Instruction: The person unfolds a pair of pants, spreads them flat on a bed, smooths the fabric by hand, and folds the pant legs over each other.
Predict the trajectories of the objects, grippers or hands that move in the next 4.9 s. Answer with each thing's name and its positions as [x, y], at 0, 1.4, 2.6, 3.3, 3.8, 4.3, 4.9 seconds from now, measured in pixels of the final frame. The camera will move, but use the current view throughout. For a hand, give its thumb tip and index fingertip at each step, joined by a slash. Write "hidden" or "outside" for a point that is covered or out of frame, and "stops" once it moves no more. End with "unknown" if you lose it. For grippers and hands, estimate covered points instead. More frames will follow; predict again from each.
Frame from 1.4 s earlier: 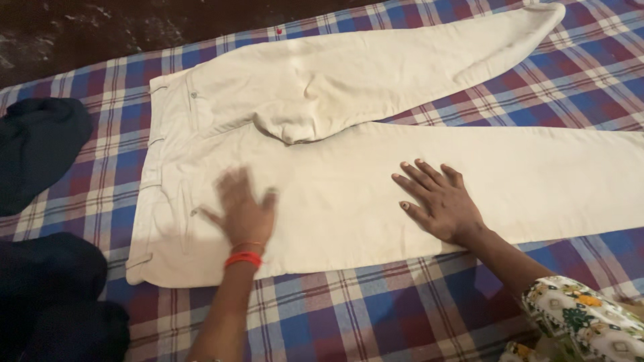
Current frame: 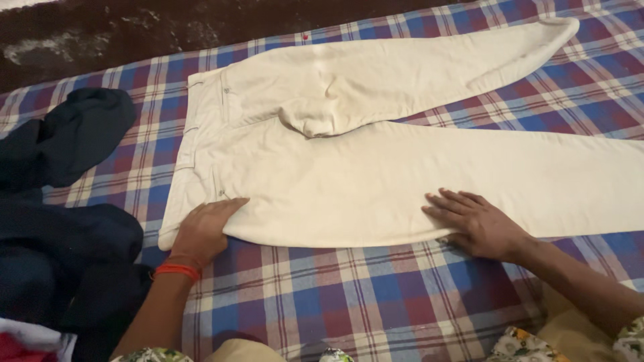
cream pants: [352, 151] [366, 145] stops
left hand: [219, 232]/[245, 198] [403, 179]/[390, 153] [396, 166]/[385, 140] stops
right hand: [440, 245]/[425, 205] [463, 177]/[459, 150] [561, 144]/[590, 122] [612, 158]/[638, 145] [642, 165]/outside [459, 186]/[453, 157] outside

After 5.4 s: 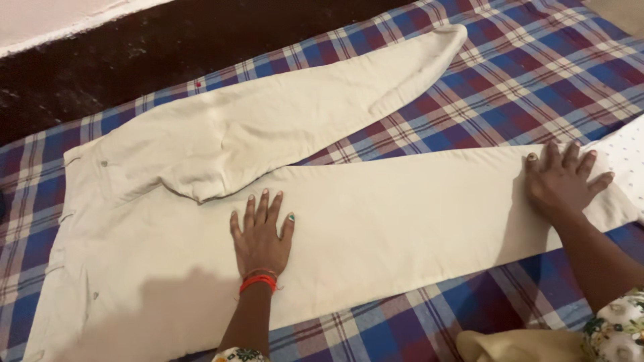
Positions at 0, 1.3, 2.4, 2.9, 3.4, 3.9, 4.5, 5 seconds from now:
left hand: [290, 217]/[278, 191] [285, 217]/[274, 193] [332, 280]/[325, 241] [247, 220]/[242, 193] [150, 244]/[133, 219] [117, 274]/[81, 262] [98, 325]/[90, 304] [112, 307]/[101, 303]
right hand: [526, 158]/[551, 139] [336, 245]/[348, 210] [345, 239]/[343, 211] [344, 243]/[340, 213] [345, 243]/[342, 213] [344, 244]/[341, 213] [343, 247]/[340, 217] [343, 248]/[338, 218]

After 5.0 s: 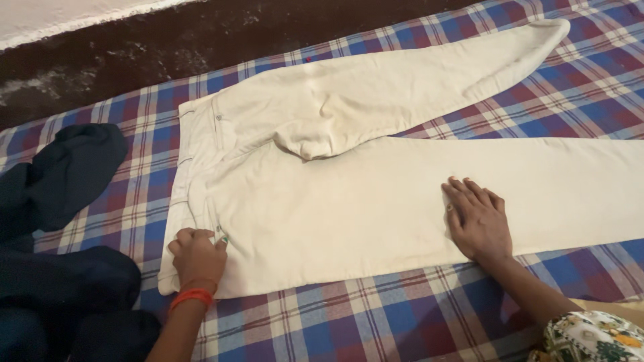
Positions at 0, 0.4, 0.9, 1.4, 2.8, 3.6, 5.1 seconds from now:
left hand: [225, 242]/[214, 237] [216, 243]/[202, 253] [256, 243]/[247, 212] [209, 248]/[186, 230] [158, 244]/[153, 258] [223, 259]/[213, 229] [405, 209]/[391, 180]
right hand: [451, 211]/[446, 185] [452, 211]/[448, 186] [450, 210]/[446, 185] [451, 210]/[448, 184] [450, 210]/[447, 187] [450, 211]/[448, 187] [581, 167]/[596, 141]

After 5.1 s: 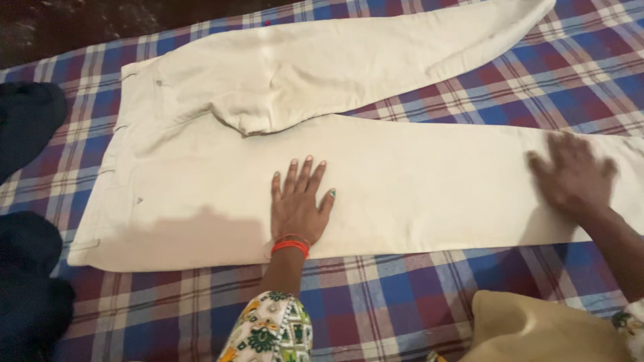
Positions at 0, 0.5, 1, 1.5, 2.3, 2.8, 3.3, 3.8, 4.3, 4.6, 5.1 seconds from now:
left hand: [332, 193]/[323, 161] [332, 190]/[324, 160] [332, 189]/[325, 158] [332, 191]/[326, 160] [331, 184]/[324, 153] [329, 158]/[319, 131] [295, 182]/[286, 153] [290, 179]/[282, 152] [279, 202]/[276, 172] [210, 250]/[217, 209] [173, 263]/[187, 247]
right hand: [528, 159]/[551, 132] [476, 179]/[474, 146] [527, 155]/[549, 136] [587, 154]/[634, 137] [540, 157]/[574, 135] [387, 200]/[382, 165] [393, 171]/[408, 139] [315, 172]/[321, 143] [411, 181]/[429, 151] [383, 253]/[390, 196] [401, 257]/[394, 219]

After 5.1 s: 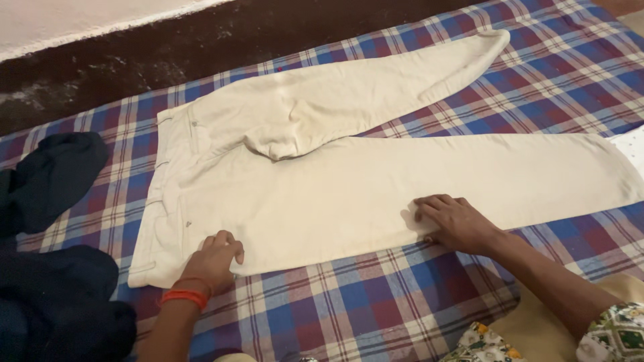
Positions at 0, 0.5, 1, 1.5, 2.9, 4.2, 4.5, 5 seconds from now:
cream pants: [332, 164] [332, 163] [331, 163] [327, 165] [319, 188] [311, 189] [307, 184] [305, 191]
left hand: [227, 273]/[238, 258] [224, 261]/[227, 256] [204, 238]/[209, 228] [231, 223]/[223, 237] [238, 248]/[235, 247] [316, 180]/[308, 168] [314, 182]/[311, 169] [311, 179]/[304, 182]
right hand: [427, 244]/[416, 213] [429, 212]/[432, 209] [421, 209]/[418, 194] [455, 199]/[439, 190] [488, 195]/[492, 176] [396, 182]/[404, 144] [367, 146]/[387, 107] [353, 149]/[348, 134]

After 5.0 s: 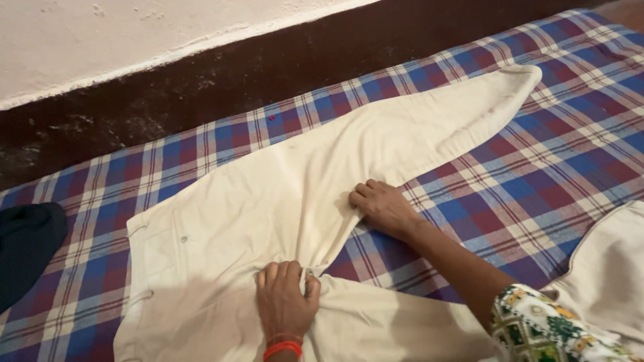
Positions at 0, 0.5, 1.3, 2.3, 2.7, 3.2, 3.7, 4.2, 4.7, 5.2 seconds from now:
cream pants: [304, 269] [309, 268] [315, 261] [325, 254] [323, 260] [330, 274] [315, 290] [313, 289] [309, 292] [306, 292]
left hand: [308, 274]/[300, 278] [302, 277]/[297, 282] [302, 275]/[302, 269] [304, 279]/[302, 270] [303, 275]/[301, 271] [305, 277]/[303, 270] [176, 302]/[139, 287] [158, 302]/[150, 317] [154, 297]/[149, 298] [167, 297]/[165, 282]
right hand: [361, 221]/[355, 204] [425, 164]/[420, 160] [466, 153]/[508, 148] [585, 118]/[618, 100] [461, 189]/[475, 158] [322, 283]/[326, 252] [311, 313]/[317, 277] [313, 306]/[317, 277] stops

